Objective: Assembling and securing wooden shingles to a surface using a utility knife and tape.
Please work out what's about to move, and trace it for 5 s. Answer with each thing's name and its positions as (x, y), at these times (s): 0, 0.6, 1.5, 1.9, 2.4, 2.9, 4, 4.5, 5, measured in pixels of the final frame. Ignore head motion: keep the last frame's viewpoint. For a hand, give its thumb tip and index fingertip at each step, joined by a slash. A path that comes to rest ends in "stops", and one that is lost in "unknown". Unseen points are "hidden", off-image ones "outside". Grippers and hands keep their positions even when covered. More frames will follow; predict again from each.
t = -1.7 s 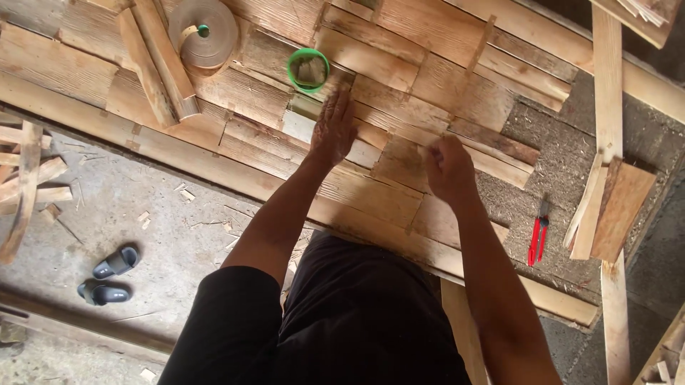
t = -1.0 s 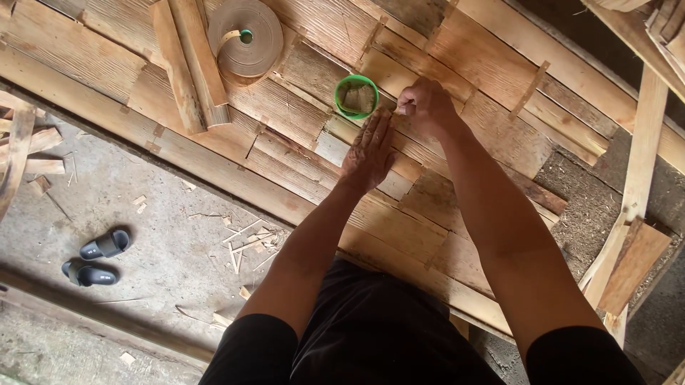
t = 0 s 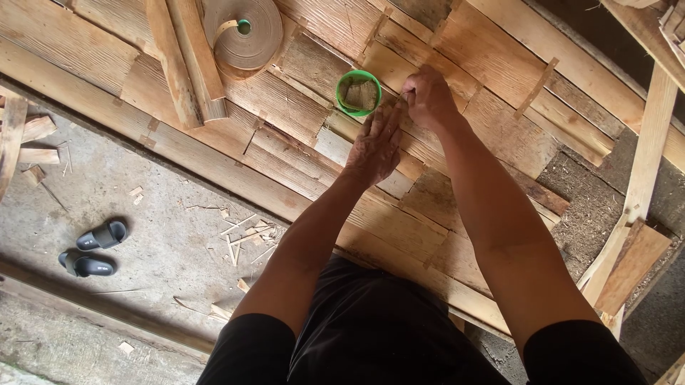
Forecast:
right hand: (413, 94)/(407, 96) (408, 96)/(406, 95) (401, 112)/(403, 104) (402, 109)/(403, 102) (398, 132)/(399, 102) (401, 93)/(421, 77) (401, 107)/(422, 73) (397, 90)/(424, 79) (432, 119)/(443, 110)

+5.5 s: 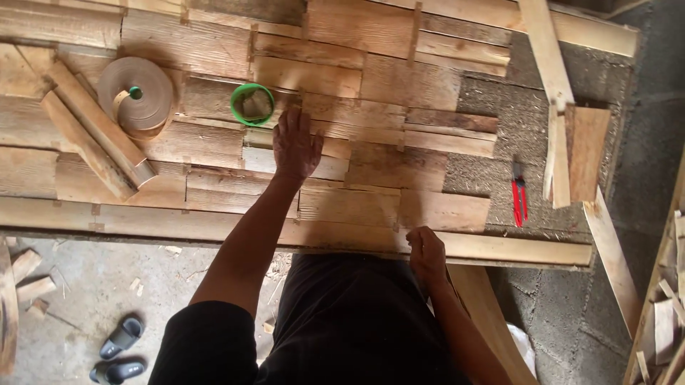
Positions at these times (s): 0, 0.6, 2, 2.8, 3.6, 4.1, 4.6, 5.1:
red utility knife: (519, 195) (519, 195) (496, 247) (305, 269) (267, 215) (251, 214) (253, 222) (256, 224)
roll of brown paper tape: (135, 94) (135, 94) (135, 94) (135, 94) (135, 94) (95, 69) (119, 57) (45, 28)
small bunch of wood strips: (96, 128) (96, 128) (96, 128) (96, 128) (12, 81) outside stops
left hand: (322, 131)/(305, 111) (375, 238)/(372, 203) (255, 305)/(258, 307) (157, 231)/(145, 223) (101, 149)/(81, 123) (122, 126)/(88, 76) (120, 97)/(108, 45) (68, 75)/outside
right hand: (412, 233)/(409, 237) (431, 271)/(431, 268) (487, 248)/(491, 244) (310, 276)/(309, 262) (271, 225)/(277, 214) (257, 226)/(263, 213) (258, 232)/(265, 221) (259, 234)/(269, 222)

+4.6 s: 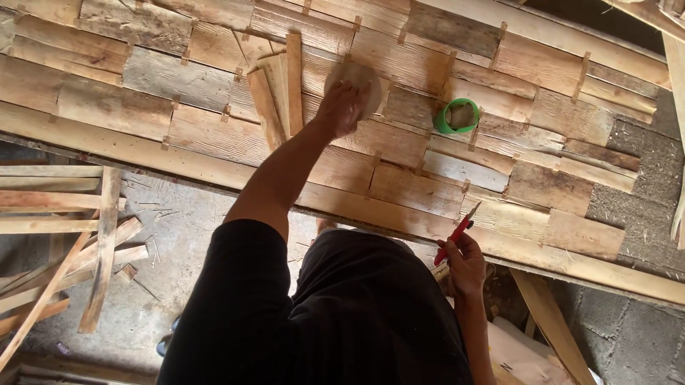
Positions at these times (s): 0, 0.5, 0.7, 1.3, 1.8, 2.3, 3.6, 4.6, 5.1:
red utility knife: (457, 233) (460, 235) (461, 236) (476, 256) (475, 248) (484, 247) (480, 165) (479, 162) (482, 157)
roll of brown paper tape: (354, 90) (315, 64) (321, 62) stops
green plastic cup with sponge: (458, 117) (458, 117) (458, 117) (455, 120) (406, 88) (364, 70) (408, 85) stops
left hand: (353, 119)/(368, 81) (327, 99)/(330, 36) (387, 112)/(381, 46) (449, 136)/(447, 81) (410, 107)/(394, 53) (370, 89)/(339, 42) (416, 247)/(417, 209) stops
right hand: (450, 243)/(453, 235) (449, 245)/(454, 236) (450, 246)/(455, 237) (463, 264)/(465, 257) (460, 257)/(464, 248) (466, 251)/(473, 243) (458, 165)/(473, 157) (455, 163)/(469, 154) (456, 156)/(470, 148)

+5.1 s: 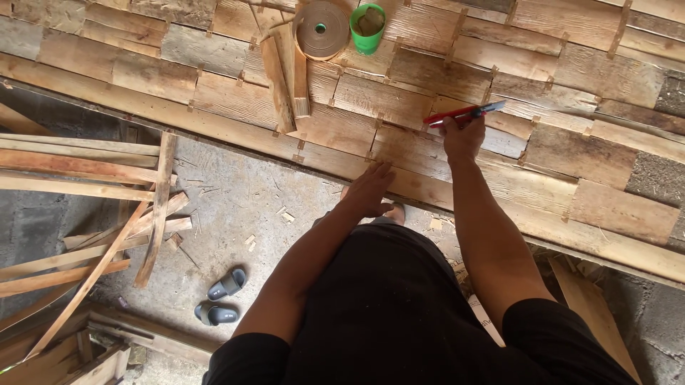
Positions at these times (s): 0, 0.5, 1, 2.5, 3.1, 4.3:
red utility knife: (463, 112) (462, 113) (461, 113) (460, 109) (460, 112) (504, 134)
right hand: (444, 118)/(460, 109) (442, 121)/(457, 114) (439, 122)/(454, 112) (446, 119)/(462, 107) (441, 122)/(458, 109) (481, 137)/(499, 131)

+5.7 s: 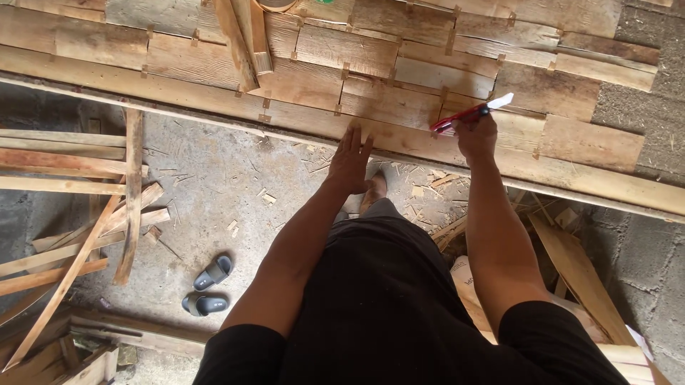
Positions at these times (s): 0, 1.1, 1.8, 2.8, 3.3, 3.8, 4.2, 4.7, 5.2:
red utility knife: (471, 112) (468, 108) (373, 79) (369, 81) (375, 53) (371, 43) (371, 48) (383, 35) (378, 18)
left hand: (374, 184)/(370, 133) (369, 193)/(366, 139) (365, 188)/(366, 142) (369, 188)/(358, 144) (373, 185)/(360, 149) (374, 183)/(360, 161) (373, 173)/(361, 153) (366, 165)/(355, 153) (336, 116)/(337, 73)
right hand: (455, 121)/(466, 115) (451, 116)/(463, 111) (359, 90)/(374, 80) (356, 92)/(369, 81) (363, 59)/(380, 45) (357, 55)/(373, 42) (360, 59)/(373, 44) (367, 46)/(384, 34) (363, 27)/(380, 16)

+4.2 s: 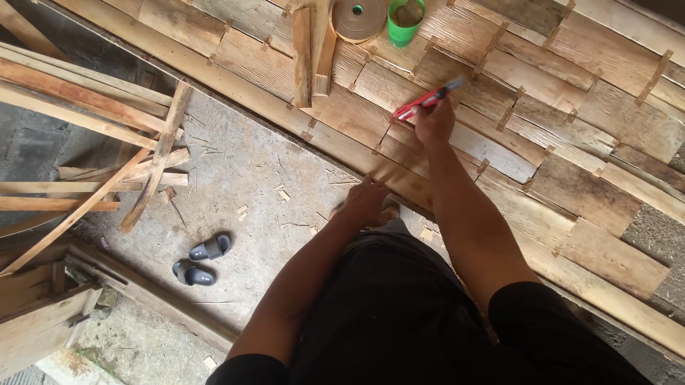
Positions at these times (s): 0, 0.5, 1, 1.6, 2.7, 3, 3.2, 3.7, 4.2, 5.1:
red utility knife: (428, 99) (444, 92) (444, 73) (437, 73) (484, 112) (482, 111) (486, 109) (483, 111) (478, 110) (527, 130)
left hand: (393, 219)/(386, 195) (388, 210)/(381, 194) (375, 154)/(389, 114) (372, 152)/(383, 124) (412, 150)/(428, 113) (413, 144)/(427, 118) (415, 144)/(427, 116) (413, 143)/(427, 114) (413, 140)/(431, 113) (423, 137)/(439, 118)
right hand: (414, 106)/(431, 96) (426, 97)/(444, 92) (426, 77)/(446, 71) (421, 80)/(441, 74) (470, 112)/(484, 115) (471, 114)/(486, 115) (476, 108)/(491, 110) (467, 111)/(479, 111) (466, 113)/(482, 111) (509, 130)/(521, 132)

